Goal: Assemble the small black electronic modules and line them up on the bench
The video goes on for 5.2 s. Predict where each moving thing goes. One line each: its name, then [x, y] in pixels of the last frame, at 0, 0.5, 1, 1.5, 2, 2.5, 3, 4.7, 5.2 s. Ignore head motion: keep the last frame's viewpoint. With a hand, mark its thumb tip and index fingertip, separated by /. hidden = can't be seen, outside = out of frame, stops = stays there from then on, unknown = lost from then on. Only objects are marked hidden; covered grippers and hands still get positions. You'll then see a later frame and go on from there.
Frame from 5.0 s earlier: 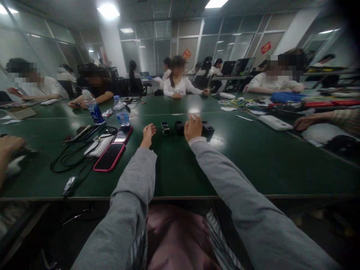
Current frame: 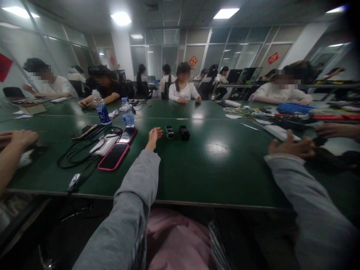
small black and silver module: [170, 133] [170, 133] [170, 133] [170, 137] [222, 155] hidden hidden hidden hidden
right hand: [266, 134]/[279, 130] [182, 136]/[184, 128] [178, 135]/[179, 126] [170, 145]/[169, 137] [231, 162]/[225, 150] unknown

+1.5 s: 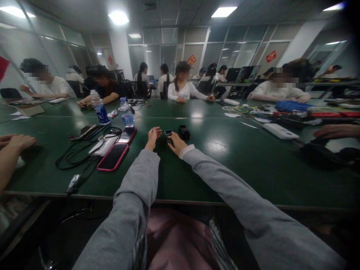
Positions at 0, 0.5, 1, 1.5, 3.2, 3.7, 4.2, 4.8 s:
small black and silver module: [169, 137] [221, 154] hidden hidden hidden hidden hidden hidden
black module housing: hidden hidden hidden hidden hidden hidden [280, 151] [162, 138]
right hand: [169, 145]/[168, 137] [230, 160]/[224, 149] unknown

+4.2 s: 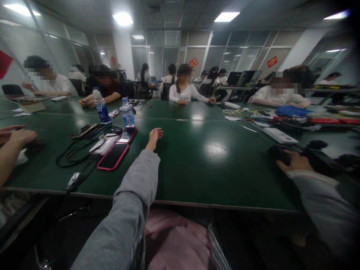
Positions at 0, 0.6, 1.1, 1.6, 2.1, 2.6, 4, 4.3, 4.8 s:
black module housing: [280, 155] [163, 138] [166, 137] [165, 138] [166, 137] [169, 136] [159, 127] stops
black module housing: hidden hidden hidden [279, 148] [179, 135] [179, 135] [196, 129] [200, 129] [202, 128]
left hand: [156, 128]/[161, 129] [162, 129]/[163, 128] [162, 131]/[163, 128] [163, 132]/[163, 128] [164, 131]/[164, 128] [172, 143]/[167, 128] [164, 133]/[159, 126] [161, 133]/[156, 126] [161, 133]/[156, 125]
right hand: [265, 153]/[279, 148] [160, 142]/[164, 133] unknown

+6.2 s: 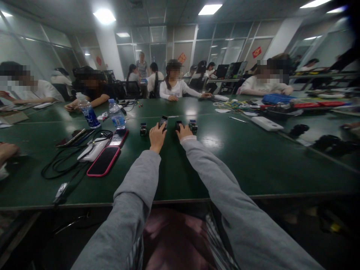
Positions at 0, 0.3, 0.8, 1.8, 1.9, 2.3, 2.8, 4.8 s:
left hand: [165, 130]/[164, 122] [167, 134]/[164, 126] [167, 136]/[164, 125] [163, 129]/[162, 127] [160, 131]/[160, 127] [159, 136]/[159, 134] stops
right hand: [177, 131]/[180, 125] [176, 130]/[180, 125] [174, 132]/[177, 124] [182, 127]/[182, 122] [184, 130]/[184, 125] [183, 134]/[183, 133] [183, 134]/[183, 133] unknown

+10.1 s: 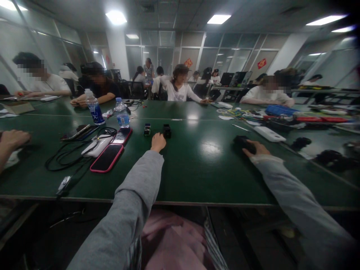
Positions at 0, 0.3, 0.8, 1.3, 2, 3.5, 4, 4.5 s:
black module housing: [167, 130] [167, 130] [167, 130] [167, 130] [175, 131] [207, 141] [242, 145] [286, 150]
assembled black module: [244, 145] [180, 143] [172, 141] [170, 142] stops
left hand: [163, 138]/[163, 136] [162, 136]/[164, 135] [162, 135]/[164, 134] [160, 135]/[164, 132] [160, 136]/[165, 134] [162, 137]/[166, 135] [161, 137]/[166, 135] [152, 128]/[149, 122]
right hand: [234, 150]/[238, 142] [183, 149]/[181, 140] [176, 147]/[174, 140] [177, 132]/[175, 126] [175, 136]/[174, 130] [213, 148]/[210, 140] unknown

